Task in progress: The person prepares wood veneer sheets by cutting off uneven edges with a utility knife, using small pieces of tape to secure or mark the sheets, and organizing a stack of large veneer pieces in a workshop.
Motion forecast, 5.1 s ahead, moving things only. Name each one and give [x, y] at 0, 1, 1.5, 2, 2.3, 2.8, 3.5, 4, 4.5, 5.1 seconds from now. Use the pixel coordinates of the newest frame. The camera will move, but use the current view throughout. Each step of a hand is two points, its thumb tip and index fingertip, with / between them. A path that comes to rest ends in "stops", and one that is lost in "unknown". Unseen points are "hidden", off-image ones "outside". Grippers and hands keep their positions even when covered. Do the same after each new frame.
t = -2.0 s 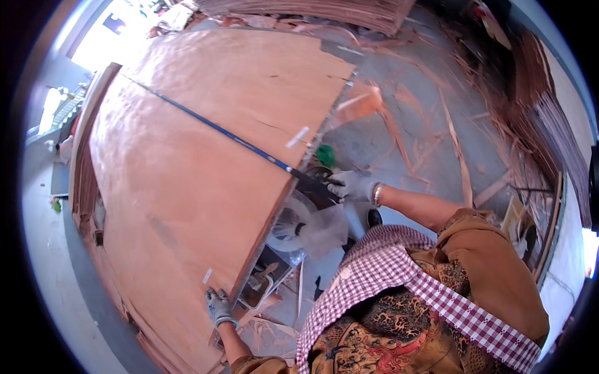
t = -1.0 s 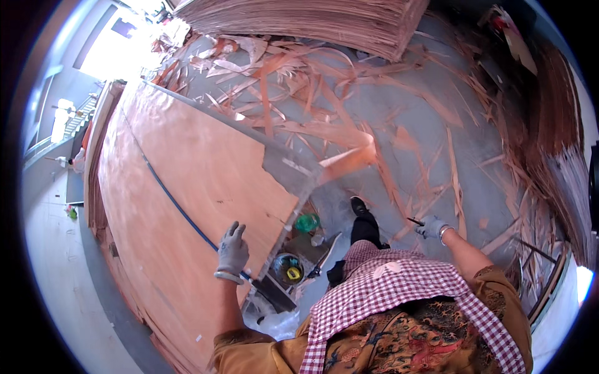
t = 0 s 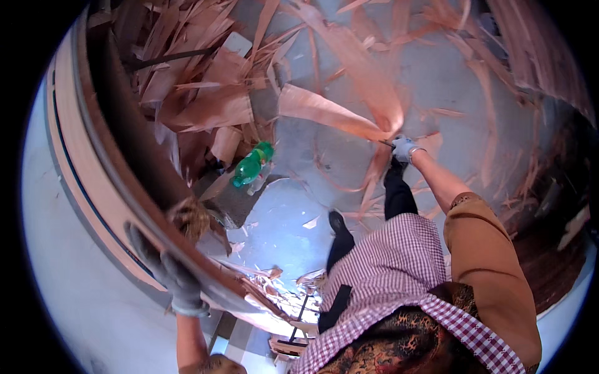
long veneer strip with a knot: [379, 126] [436, 24] hidden [61, 152] [51, 220] [121, 178] [56, 264] [122, 166] [122, 150] [116, 165]
left hand: [166, 256]/[134, 232] [190, 236]/[150, 215] [118, 263]/[115, 226] [120, 309]/[106, 268] [134, 342]/[131, 332] [202, 263]/[210, 271] [158, 349]/[157, 346] [201, 290]/[205, 281] [189, 249]/[190, 268] [190, 250]/[188, 270]
right hand: [394, 155]/[392, 150] outside unknown

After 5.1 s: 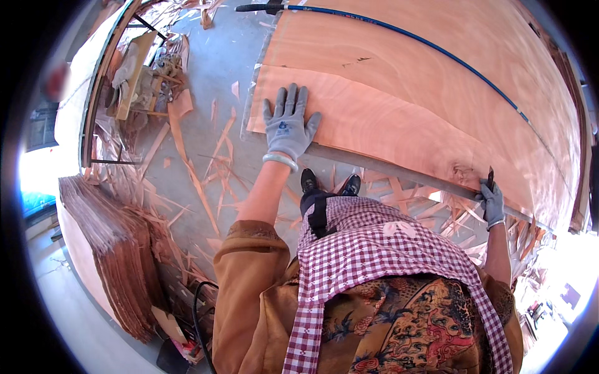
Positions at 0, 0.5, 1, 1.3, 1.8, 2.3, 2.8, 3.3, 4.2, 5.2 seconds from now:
black utility knife: [490, 180] [489, 182] [490, 183] [491, 181] [489, 181] [404, 112] [283, 69] [325, 84] [437, 128] [417, 22]
long veneer strip with a knot: [398, 134] [394, 131] [395, 132] [396, 133] [394, 131] [360, 122] [360, 122] [360, 122] [360, 122] [471, 52]
left hand: [316, 117]/[303, 90] [318, 118]/[304, 91] [319, 116]/[306, 89] [307, 115]/[302, 92] [306, 115]/[304, 92] [309, 115]/[282, 80] [313, 119]/[286, 82] [310, 118]/[285, 80] [311, 120]/[284, 80] [305, 120]/[278, 87]
right hand: [484, 185]/[483, 181] [482, 187]/[481, 183] [483, 186]/[483, 183] [483, 186]/[483, 182] [484, 186]/[483, 183] [409, 123]/[406, 123] [295, 75]/[303, 73] [339, 96]/[347, 94] [434, 142]/[436, 123] [413, 36]/[405, 32]

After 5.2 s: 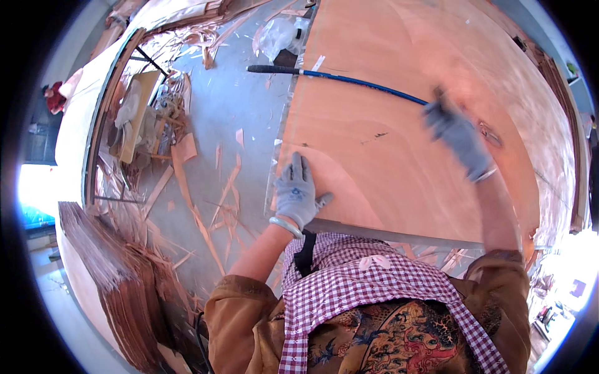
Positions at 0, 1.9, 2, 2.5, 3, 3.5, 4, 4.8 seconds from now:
black utility knife: [440, 99] [223, 55] [256, 47] [275, 14] outside outside hidden hidden
white paper tape strip: hidden hidden hidden hidden outside outside [303, 26] hidden
left hand: [328, 195]/[300, 160] [192, 105]/[197, 104] [194, 85]/[199, 85] [217, 50]/[223, 52] outside outside/[296, 1] [286, 14]/[288, 17] [330, 6]/[336, 7]
right hand: [435, 115]/[427, 109] [224, 57]/[230, 57] [255, 49]/[260, 49] [296, 52]/[301, 55] outside outside/[373, 3] [307, 22]/[314, 25] [310, 18]/[315, 23]

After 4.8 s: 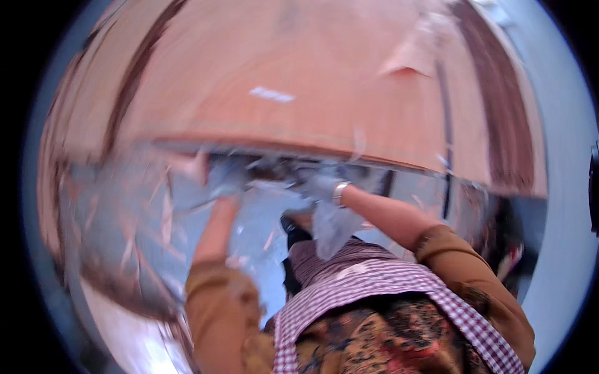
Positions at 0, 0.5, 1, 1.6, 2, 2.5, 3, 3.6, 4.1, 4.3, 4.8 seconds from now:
black utility knife: hidden hidden [461, 243] [497, 203] [492, 135] [480, 132] [488, 134] [475, 137] [475, 160] [476, 156] [469, 141]
white paper tape strip: hidden hidden [454, 233] [493, 197] [485, 129] [476, 136] [483, 133] [473, 140] [471, 162] [472, 159] [469, 148]
wooden-handled brush: [281, 171] [295, 175] [449, 217] hidden hidden hidden hidden hidden hidden hidden hidden
left hand: [244, 165]/[241, 155] [184, 303]/[178, 304] [448, 260]/[445, 257] [494, 188]/[491, 192] [484, 139]/[485, 132] [470, 135]/[474, 124] [474, 135]/[474, 113] [468, 145]/[470, 132] [468, 144]/[471, 130] [464, 159]/[465, 147] [466, 157]/[467, 141]
right hand: [293, 190]/[289, 183] [294, 206]/[288, 197] [461, 254]/[455, 242] [495, 206]/[495, 202] [488, 137]/[486, 136] [478, 137]/[478, 137] [486, 140]/[482, 139] [475, 145]/[475, 147] [476, 167]/[472, 166] [477, 164]/[473, 164] [471, 150]/[470, 150]

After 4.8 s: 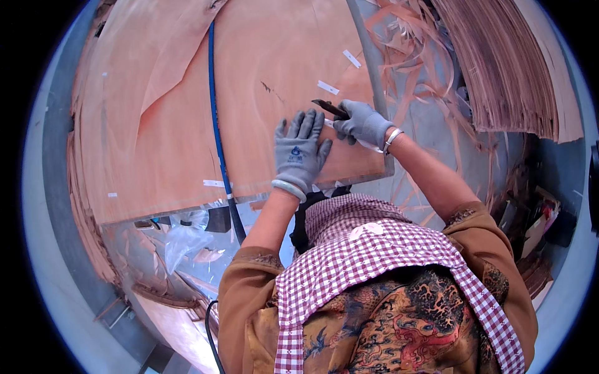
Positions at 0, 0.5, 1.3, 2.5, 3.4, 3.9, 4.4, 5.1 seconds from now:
black utility knife: [331, 109] [362, 140] [359, 147] [286, 124] [351, 155] [342, 195] [351, 179] [310, 211]
long veneer strip with a knot: [183, 42] [183, 42] [181, 30] [199, 78] [171, 118] stops
white paper tape strip: [330, 123] [345, 153] [342, 166] [339, 156] [318, 203] [361, 171] [370, 173] [358, 190]
left hand: [326, 142]/[319, 114] [303, 150]/[300, 125] [145, 119]/[142, 120] [240, 140]/[243, 133] [315, 182]/[322, 174] [325, 208]/[324, 204] [324, 197]/[323, 196] [278, 226]/[282, 218]
right hand: [338, 125]/[340, 124] [359, 157]/[361, 157] [343, 173]/[350, 161] [275, 143]/[277, 152] [326, 171]/[316, 173] [329, 202]/[335, 198] [334, 198]/[333, 200] [297, 230]/[298, 226]

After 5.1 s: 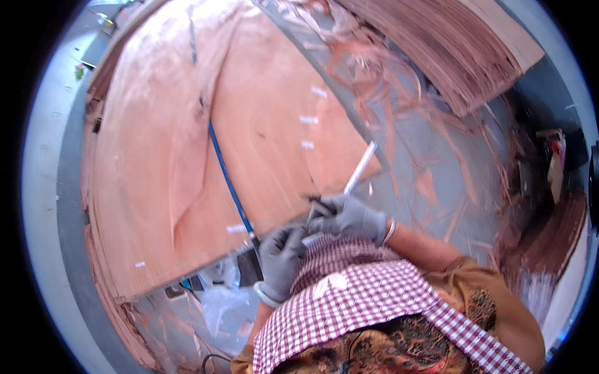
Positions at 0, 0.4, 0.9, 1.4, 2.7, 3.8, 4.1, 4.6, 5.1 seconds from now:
black utility knife: [321, 205] [353, 195] [340, 178] [315, 159] [438, 229] [323, 161] [319, 160] [333, 182] [325, 177]
white paper tape strip: [356, 176] [349, 178] [355, 164] [332, 190] hidden [319, 176] [318, 174] [324, 188] [314, 178]
left hand: [299, 232]/[301, 226] [335, 224]/[339, 225] [326, 208]/[330, 208] [309, 205]/[307, 192] [323, 198]/[317, 182] [321, 201]/[312, 183] [321, 198]/[314, 179] [329, 197]/[316, 174] [330, 208]/[321, 185]
right hand: [314, 224]/[315, 223] [342, 215]/[340, 217] [332, 197]/[332, 201] [317, 172]/[323, 170] [437, 240]/[432, 228] [327, 173]/[324, 170] [324, 172]/[325, 169] [333, 193]/[340, 195] [333, 188]/[334, 182]

